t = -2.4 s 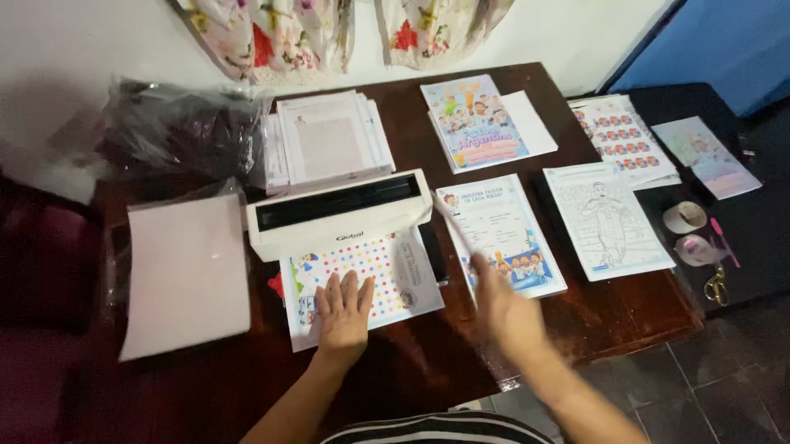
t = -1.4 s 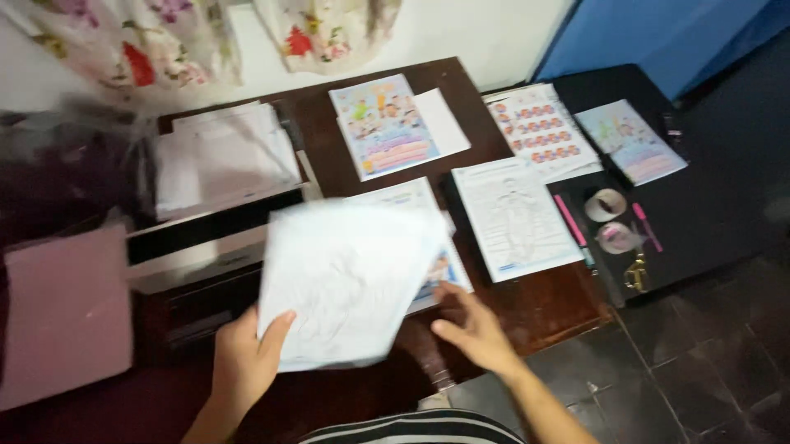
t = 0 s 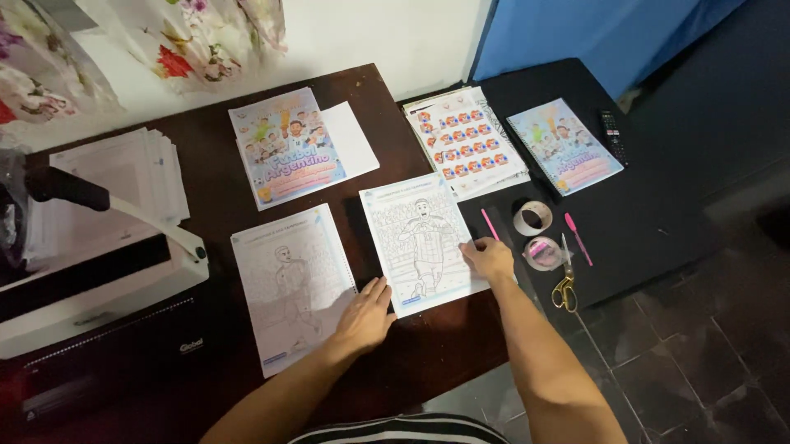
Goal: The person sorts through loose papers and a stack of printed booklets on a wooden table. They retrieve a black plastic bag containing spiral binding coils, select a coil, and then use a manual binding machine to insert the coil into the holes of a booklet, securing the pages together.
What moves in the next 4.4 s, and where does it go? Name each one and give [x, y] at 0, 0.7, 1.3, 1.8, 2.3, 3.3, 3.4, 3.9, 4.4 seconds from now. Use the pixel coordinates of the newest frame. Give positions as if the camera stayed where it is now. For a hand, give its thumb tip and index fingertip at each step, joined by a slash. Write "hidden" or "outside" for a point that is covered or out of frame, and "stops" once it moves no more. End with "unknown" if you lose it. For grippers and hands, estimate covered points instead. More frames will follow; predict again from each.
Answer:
batch of footballer coloring pages: [422, 243] [424, 190] [181, 304] [138, 322] [166, 319] [150, 354] [148, 356] [128, 366] [122, 370]
left hand: [394, 317]/[386, 284] [379, 282]/[368, 265] [102, 335]/[97, 321] [84, 351]/[81, 335] [101, 352]/[98, 336] [99, 392]/[82, 376] [92, 394]/[74, 380] [129, 423]/[100, 381] [142, 398]/[139, 358]
right hand: [461, 246]/[475, 248] [442, 255]/[449, 261] [263, 294]/[260, 282] [210, 319]/[210, 303] [231, 325]/[229, 317] [222, 341]/[248, 306] [227, 346]/[243, 310] [211, 349]/[236, 314] [186, 206]/[202, 186]

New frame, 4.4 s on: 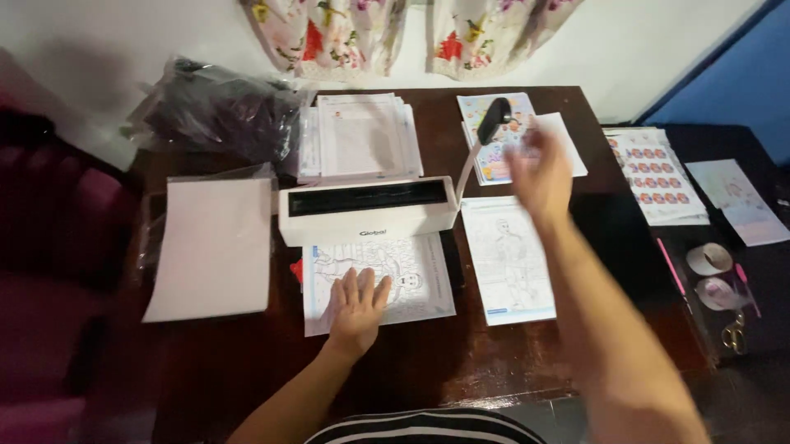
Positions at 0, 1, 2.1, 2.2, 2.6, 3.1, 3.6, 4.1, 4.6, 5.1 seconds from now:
binding machine lever with black grip: [479, 146] [475, 268] [477, 131] stops
batch of footballer coloring pages: [378, 281] [379, 274] [387, 285] [423, 284] [499, 266] [500, 252] [488, 260] [461, 253] hidden hidden
black plastic back cover: [607, 241] [607, 241] [607, 241] [607, 241] [607, 241] [615, 234] [593, 248] [556, 245] [498, 255] [491, 257]
unbound Fútbol Argentino booklet stack: hidden hidden hidden hidden hidden [496, 259] [496, 259] [471, 266] [492, 257] [492, 259]
left hand: [375, 313]/[386, 277] [373, 307]/[384, 276] [393, 326]/[387, 296] [393, 314]/[395, 301] [472, 271]/[463, 256] [478, 260]/[449, 231] [460, 269]/[428, 253] [452, 259]/[435, 254] [462, 263]/[444, 255] [456, 269]/[440, 261]
right hand: [509, 151]/[530, 137] [476, 331]/[488, 288] [496, 297]/[509, 254] [510, 335]/[524, 298] [545, 302]/[556, 281] [577, 265]/[599, 247] [628, 289]/[663, 281] [521, 303]/[516, 274] [536, 254]/[563, 245] [519, 253]/[536, 244]

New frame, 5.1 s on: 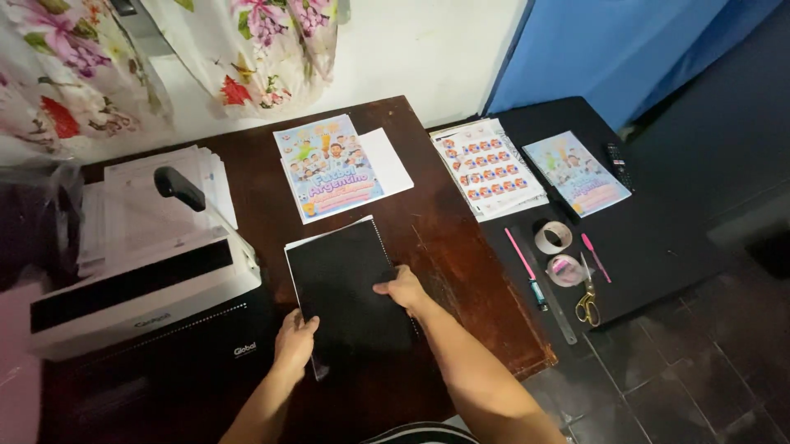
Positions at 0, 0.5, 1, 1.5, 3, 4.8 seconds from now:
unbound Fútbol Argentino booklet stack: [349, 298] [367, 301] [386, 322] [390, 293] [320, 280] hidden
left hand: [316, 317]/[303, 310] [300, 291]/[328, 290] [333, 330]/[330, 316] [338, 296]/[331, 283] [252, 328]/[246, 312] [9, 313]/[8, 299]
right hand: [378, 285]/[399, 269] [397, 347]/[372, 320] [443, 308]/[468, 287] [439, 299]/[440, 283] [378, 301]/[373, 288] unknown

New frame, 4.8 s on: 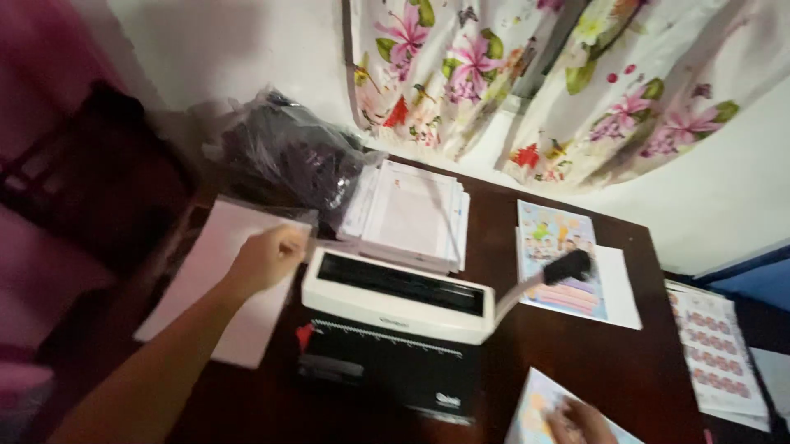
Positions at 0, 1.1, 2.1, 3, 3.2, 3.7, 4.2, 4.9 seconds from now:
plastic bag of black coils: [294, 158] [290, 155] [279, 146] [274, 142] [277, 142] [271, 139] [261, 130] [278, 145]
bunch of black spiral coils: hidden hidden hidden [324, 180] [326, 187] [307, 180] [315, 179] [407, 212]
left hand: [304, 254]/[306, 241] [276, 173]/[275, 137] [275, 176]/[268, 161] [297, 195]/[282, 164] [296, 196]/[284, 167] [295, 196]/[283, 173] [299, 197]/[282, 168] [293, 196]/[276, 172]

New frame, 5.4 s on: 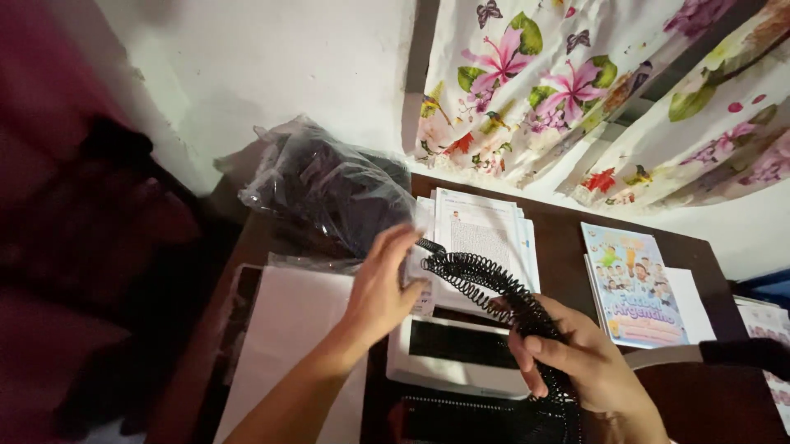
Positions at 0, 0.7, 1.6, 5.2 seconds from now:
bunch of black spiral coils: [521, 308] [632, 314] [513, 383] [380, 258]
left hand: [433, 280]/[419, 244] [526, 241]/[591, 200] [407, 435]/[426, 398] unknown
right hand: [528, 339]/[509, 321] [638, 352]/[621, 312] [538, 375]/[543, 383] [394, 275]/[393, 251]

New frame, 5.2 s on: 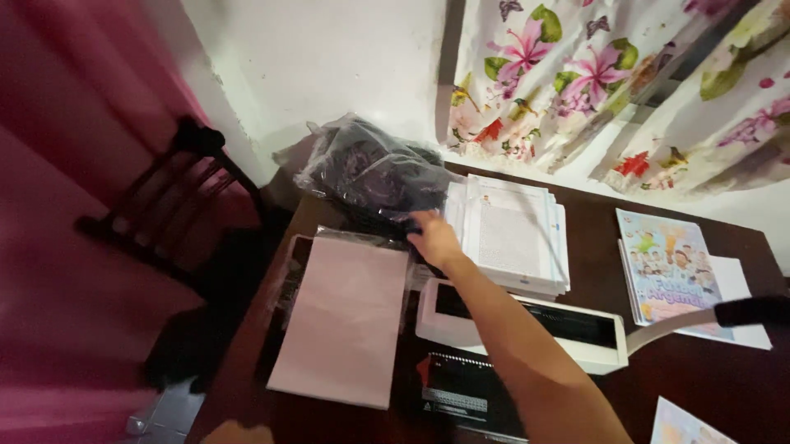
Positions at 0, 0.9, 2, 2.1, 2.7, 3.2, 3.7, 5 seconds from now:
unbound Fútbol Argentino booklet stack: [691, 429] outside outside outside outside outside outside [500, 297]
right hand: [413, 239]/[414, 217] outside outside outside outside outside outside [543, 349]/[546, 340]

